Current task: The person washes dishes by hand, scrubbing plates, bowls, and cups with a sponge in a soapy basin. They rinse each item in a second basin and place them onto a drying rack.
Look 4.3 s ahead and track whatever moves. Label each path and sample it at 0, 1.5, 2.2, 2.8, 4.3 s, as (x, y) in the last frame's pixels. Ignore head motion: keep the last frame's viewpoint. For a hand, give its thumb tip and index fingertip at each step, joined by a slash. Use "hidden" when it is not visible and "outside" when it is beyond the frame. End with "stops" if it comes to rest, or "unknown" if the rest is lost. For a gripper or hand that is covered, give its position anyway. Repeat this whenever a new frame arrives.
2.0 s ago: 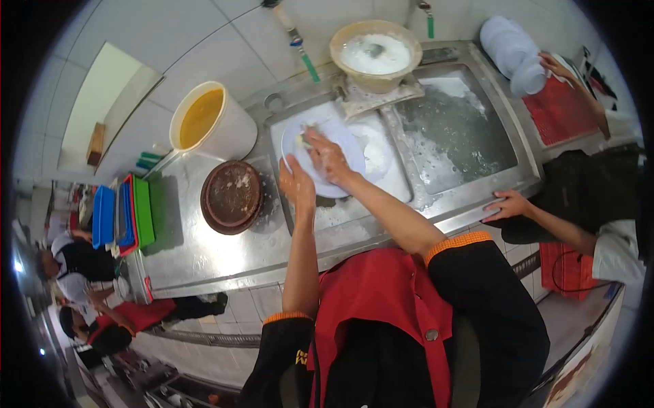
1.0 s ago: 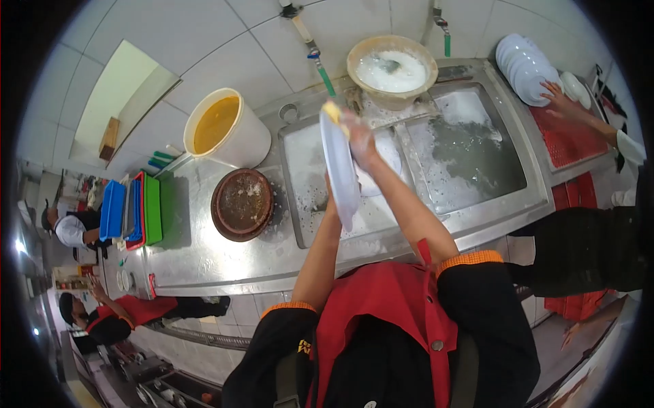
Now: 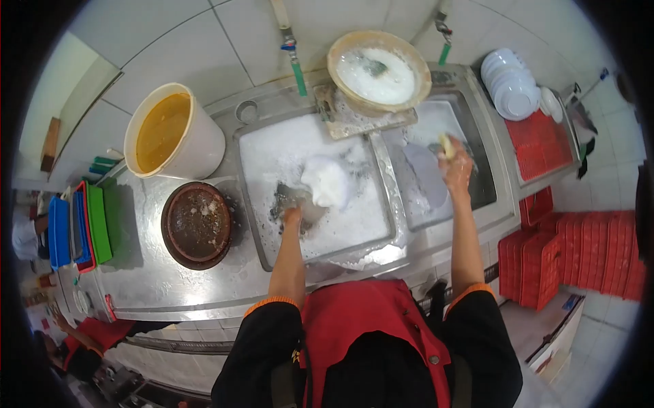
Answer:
yellow and green sponge: (447, 146) (337, 161) (333, 190) hidden (361, 63)
white plate: (326, 181) (300, 173) (305, 166) (339, 174) hidden
left hand: (303, 205)/(292, 204) (259, 180)/(262, 171) (327, 186)/(314, 155) (311, 169)/(291, 166) (298, 224)/(293, 216)
right hand: (443, 149)/(447, 135) (338, 175)/(335, 156) (344, 185)/(334, 158) (376, 193)/(373, 180) (362, 76)/(369, 66)

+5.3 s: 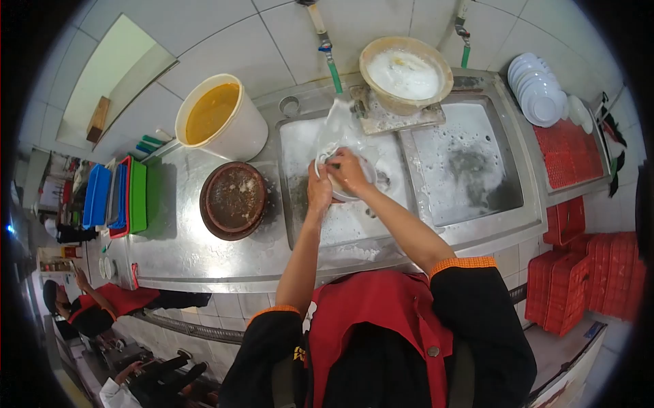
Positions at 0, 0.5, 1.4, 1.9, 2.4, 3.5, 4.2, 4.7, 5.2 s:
yellow and green sponge: (400, 62) (400, 62) (400, 62) (400, 62) (341, 105) (378, 161) (466, 171) (391, 83) hidden
gray-green scouring pad: (332, 163) hidden hidden (390, 75) (415, 66) stops
white bowl: (344, 173) (354, 176) (461, 174) hidden hidden hidden hidden hidden hidden
white bowl with pink pattern: hidden hidden hidden (345, 218) (314, 149) (350, 159) (452, 180) hidden hidden
left hand: (316, 163)/(312, 158) (348, 171)/(351, 165) (322, 212)/(320, 215) (327, 203)/(328, 206) (297, 152)/(291, 147) (351, 159)/(349, 153) (321, 214)/(314, 214) (320, 191)/(313, 193) (333, 175)/(324, 177)
right hand: (329, 171)/(328, 167) (364, 150)/(353, 146) (478, 176)/(482, 157) (389, 91)/(387, 76) (341, 108)/(346, 93) (373, 161)/(377, 149) (466, 173)/(472, 160) (391, 88)/(391, 76) (411, 102)/(410, 104)

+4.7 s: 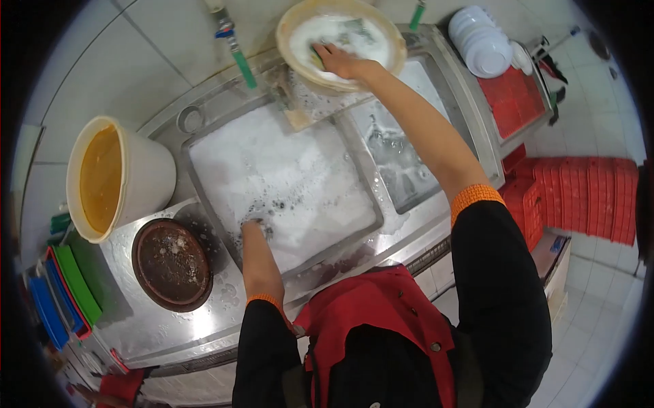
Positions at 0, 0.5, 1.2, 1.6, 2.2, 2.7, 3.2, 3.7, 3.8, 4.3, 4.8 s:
yellow and green sponge: (318, 57) hidden hidden (280, 111) (305, 203) (316, 144) (336, 187) (350, 218) (362, 211) (343, 112) (329, 48)
white plate: hidden hidden (244, 157) (230, 205) (278, 184) (296, 179) (303, 163) (323, 145) (327, 152) (428, 150) hidden
left hand: (254, 200)/(245, 203) (261, 177)/(252, 180) (248, 165)/(230, 168) (212, 219)/(213, 211) (233, 199)/(242, 190) (306, 191)/(312, 181) (288, 159)/(284, 159) (312, 192)/(298, 175) (312, 200)/(301, 181) (262, 212)/(253, 217) (260, 206)/(255, 215)
right hand: (320, 65)/(317, 49) (344, 76)/(341, 76) (337, 66)/(333, 62) (279, 130)/(282, 83) (314, 203)/(304, 189) (338, 164)/(315, 140) (336, 171)/(308, 158) (344, 192)/(339, 169) (355, 189)/(351, 169) (451, 153)/(463, 163) (340, 67)/(334, 47)

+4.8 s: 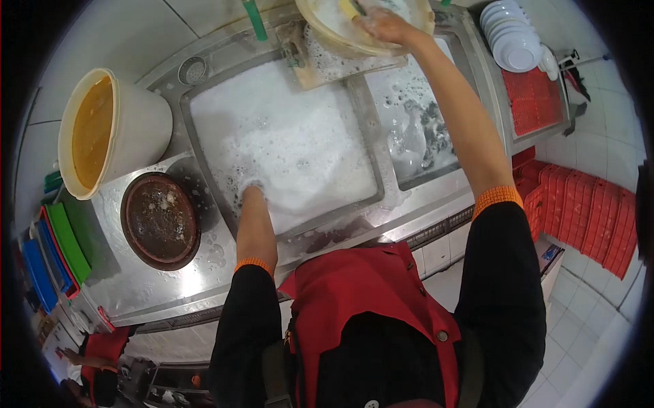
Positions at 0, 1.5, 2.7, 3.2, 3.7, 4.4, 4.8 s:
yellow and green sponge: (350, 9) (293, 125) (355, 206) hidden hidden (324, 9) (260, 160)
white plate: hidden (307, 156) (310, 139) (429, 135) hidden hidden hidden
white plate: hidden hidden hidden hidden hidden (209, 170) (238, 197)
left hand: (257, 164)/(252, 173) (261, 155)/(258, 149) (302, 136)/(288, 126) (259, 157)/(240, 155) (237, 151)/(235, 138) (214, 180)/(204, 165) (195, 200)/(204, 186)
right hand: (361, 29)/(356, 9) (292, 150)/(283, 126) (376, 173)/(344, 150) (447, 144)/(460, 137) (339, 28)/(332, 11) (318, 20)/outside (264, 167)/(255, 142)

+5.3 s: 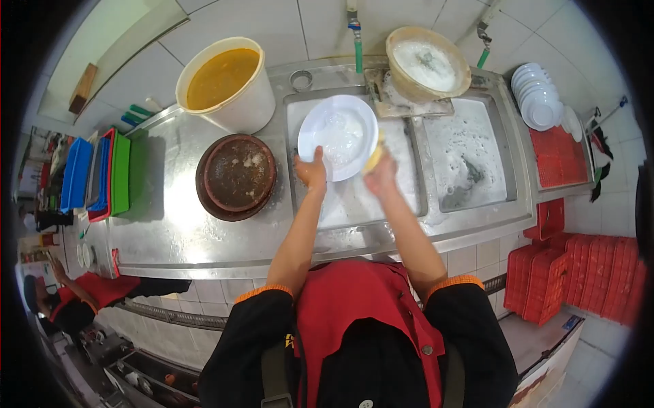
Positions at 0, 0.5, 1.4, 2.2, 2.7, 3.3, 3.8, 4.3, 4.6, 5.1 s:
yellow and green sponge: (375, 155) (378, 170) (411, 69) (372, 113) (380, 135) (446, 144) (484, 153) hidden hidden hidden
white plate: hidden hidden (326, 149) (362, 129) (346, 115) (384, 141) (464, 161) hidden hidden hidden
left hand: (316, 148)/(307, 153) (341, 139)/(332, 138) (325, 155)/(324, 145) (328, 120)/(326, 121) (342, 135)/(337, 136) (366, 143)/(356, 147) (318, 170)/(307, 172) (318, 160)/(306, 159) (321, 147)/(312, 146) (318, 174)/(312, 173)
right hand: (381, 144)/(371, 138) (384, 158)/(369, 151) (414, 75)/(415, 64) (366, 126)/(362, 116) (385, 126)/(381, 118) (419, 154)/(418, 144) (481, 149)/(490, 151) (411, 81)/(411, 76) (411, 76)/(411, 76) (415, 77)/(416, 81)

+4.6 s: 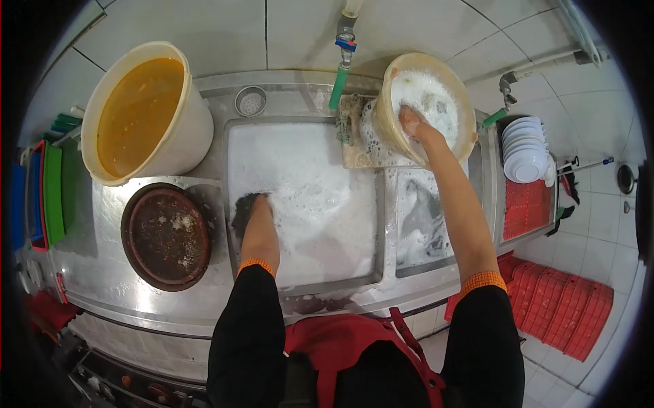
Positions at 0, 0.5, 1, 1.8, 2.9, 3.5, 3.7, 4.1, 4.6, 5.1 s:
yellow and green sponge: hidden hidden (408, 103) (308, 244) hidden (459, 234) (470, 157) hidden hidden hidden
white plate: hidden hidden (263, 204) (313, 224) (333, 213) (435, 232) hidden hidden hidden hidden
left hand: (269, 176)/(259, 172) (264, 205)/(256, 203) (259, 214)/(252, 210) (271, 229)/(270, 221) (322, 209)/(325, 205) (263, 216)/(250, 215) (261, 211)/(249, 209) (272, 182)/(261, 180) (300, 171)/(293, 170) (307, 170)/(302, 171)
right hand: (400, 116)/(398, 113) (404, 118)/(403, 120) (412, 110)/(416, 103) (313, 244)/(314, 222) (377, 245)/(358, 227) (453, 234)/(465, 227) (461, 163)/(479, 150) (403, 123)/(402, 119) stops

